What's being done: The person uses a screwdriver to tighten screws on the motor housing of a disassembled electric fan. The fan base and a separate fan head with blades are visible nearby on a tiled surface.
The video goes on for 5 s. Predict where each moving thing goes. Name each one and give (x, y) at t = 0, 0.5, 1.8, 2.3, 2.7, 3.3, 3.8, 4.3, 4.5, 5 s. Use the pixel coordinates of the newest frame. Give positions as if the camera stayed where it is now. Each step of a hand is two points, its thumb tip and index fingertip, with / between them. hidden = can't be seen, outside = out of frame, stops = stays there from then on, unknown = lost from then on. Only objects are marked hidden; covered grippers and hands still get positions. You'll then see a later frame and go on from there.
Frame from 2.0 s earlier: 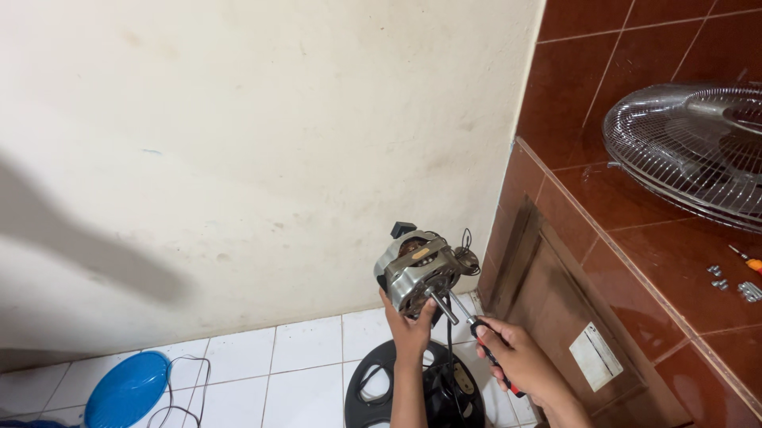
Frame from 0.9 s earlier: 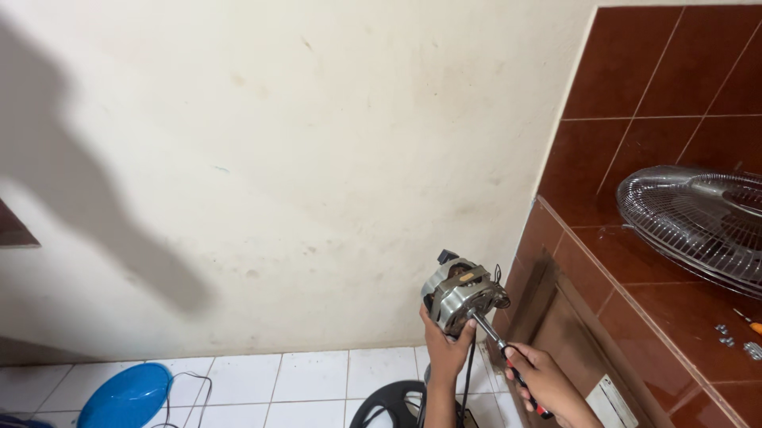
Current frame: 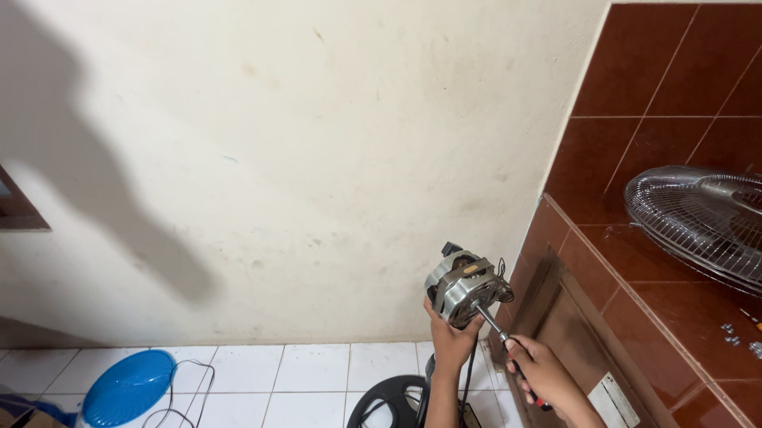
left hand: (484, 315)/(435, 285) (483, 314)/(435, 286) (476, 320)/(445, 291) (474, 318)/(461, 298) (475, 318)/(453, 295) (475, 319)/(441, 297) (451, 350)/(456, 348) (429, 285)/(446, 285) (432, 289)/(446, 289) (488, 358)/(488, 351)
right hand: (510, 346)/(504, 351) (505, 345)/(503, 347) (522, 364)/(498, 359) (532, 367)/(505, 368) (512, 364)/(504, 366) (524, 356)/(524, 349) (527, 356)/(523, 347) (529, 357)/(524, 353) (528, 359)/(522, 355) (523, 369)/(516, 354)

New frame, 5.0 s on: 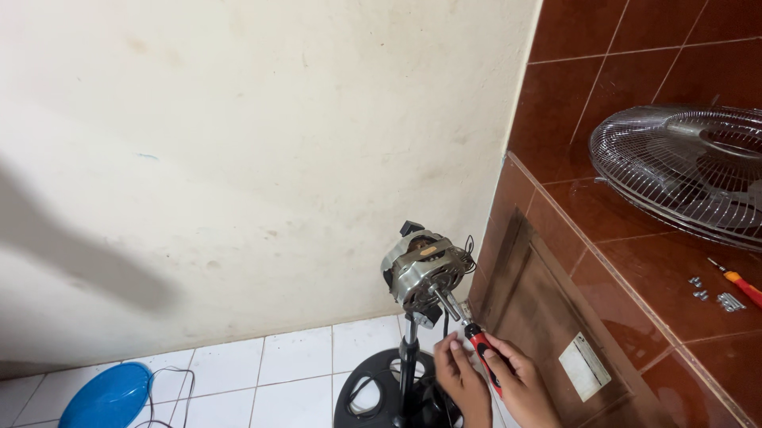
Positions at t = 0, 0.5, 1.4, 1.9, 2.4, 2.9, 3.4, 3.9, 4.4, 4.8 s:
left hand: (453, 343)/(454, 334) (429, 303)/(440, 284) (425, 301)/(440, 282) (411, 301)/(431, 288) (414, 300)/(444, 287) (417, 301)/(442, 280) (418, 300)/(439, 282) (412, 299)/(437, 276) (394, 317)/(440, 278) (396, 317)/(439, 279)
right hand: (488, 353)/(481, 336) (488, 347)/(479, 334) (494, 350)/(483, 337) (477, 366)/(486, 347) (515, 359)/(513, 345) (491, 362)/(490, 347) (492, 359)/(497, 342) (494, 364)/(501, 347) (492, 364)/(512, 351) (505, 364)/(499, 353)

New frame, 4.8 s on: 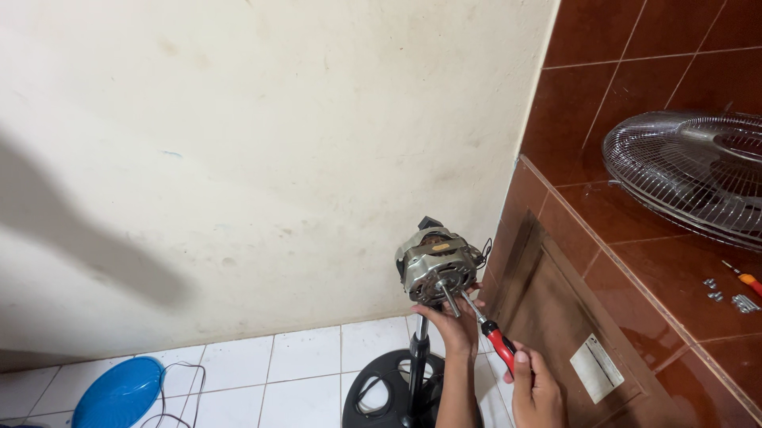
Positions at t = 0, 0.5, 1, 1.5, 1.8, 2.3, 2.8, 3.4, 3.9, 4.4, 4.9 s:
left hand: (413, 309)/(455, 273) (412, 309)/(455, 272) (414, 303)/(454, 271) (415, 297)/(456, 268) (415, 297)/(461, 268) (436, 301)/(466, 271) (436, 289)/(468, 272) stops
right hand: (520, 355)/(514, 345) (504, 358)/(514, 340) (514, 358)/(524, 342) (496, 363)/(502, 342) (513, 357)/(513, 342) (528, 351)/(524, 340) (513, 354)/(516, 340) (515, 351)/(518, 338) (492, 365)/(503, 348) (513, 354)/(511, 341) (518, 351)/(506, 342)

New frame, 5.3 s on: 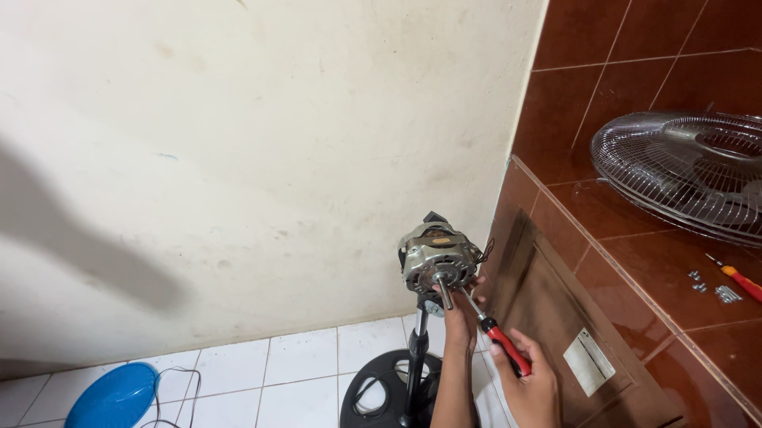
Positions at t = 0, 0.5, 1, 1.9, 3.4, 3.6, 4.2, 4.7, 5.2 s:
red and black screwdriver: (492, 331) (494, 330) (491, 331) (488, 333) (484, 358) (486, 355) (475, 344) (474, 338) (475, 337)
left hand: (434, 286)/(464, 269) (436, 285)/(465, 268) (436, 285)/(465, 268) (435, 286)/(466, 272) (473, 323)/(476, 310) (475, 326)/(486, 329) (461, 306)/(463, 303) (469, 295)/(470, 305) (460, 294)/(466, 294)
right hand: (497, 348)/(515, 330) (494, 350)/(513, 331) (516, 338)/(505, 333) (485, 355)/(494, 337) (486, 378)/(484, 355) (490, 378)/(485, 351) (480, 300)/(471, 299) (480, 290)/(472, 298) (466, 288)/(462, 299)

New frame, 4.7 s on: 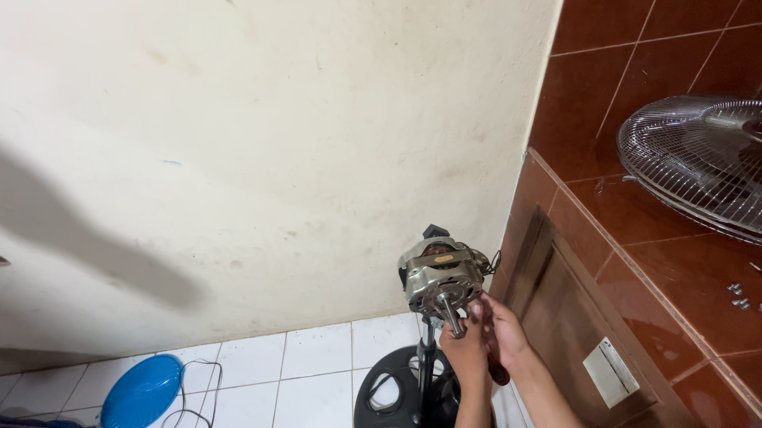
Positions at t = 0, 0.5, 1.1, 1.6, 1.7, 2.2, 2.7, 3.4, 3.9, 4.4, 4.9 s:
red and black screwdriver: (479, 354) (480, 353) (473, 354) (463, 356) (463, 357) (462, 356) (463, 358) (465, 370) (463, 358) (469, 356) (469, 356)
left hand: (474, 306)/(475, 318) (463, 306)/(470, 305) (455, 310)/(466, 309) (447, 312)/(460, 313) (445, 311)/(460, 313) (444, 309)/(460, 310) (448, 317)/(461, 320) (450, 331)/(449, 323) (451, 320)/(452, 318) (455, 316)/(455, 312) (453, 316)/(459, 321)
right hand: (487, 298)/(478, 306) (472, 293)/(467, 306) (466, 295)/(462, 297) (458, 298)/(462, 309) (460, 299)/(463, 309) (456, 293)/(456, 309) (459, 292)/(454, 298) (465, 313)/(457, 314) (461, 303)/(451, 308) stops

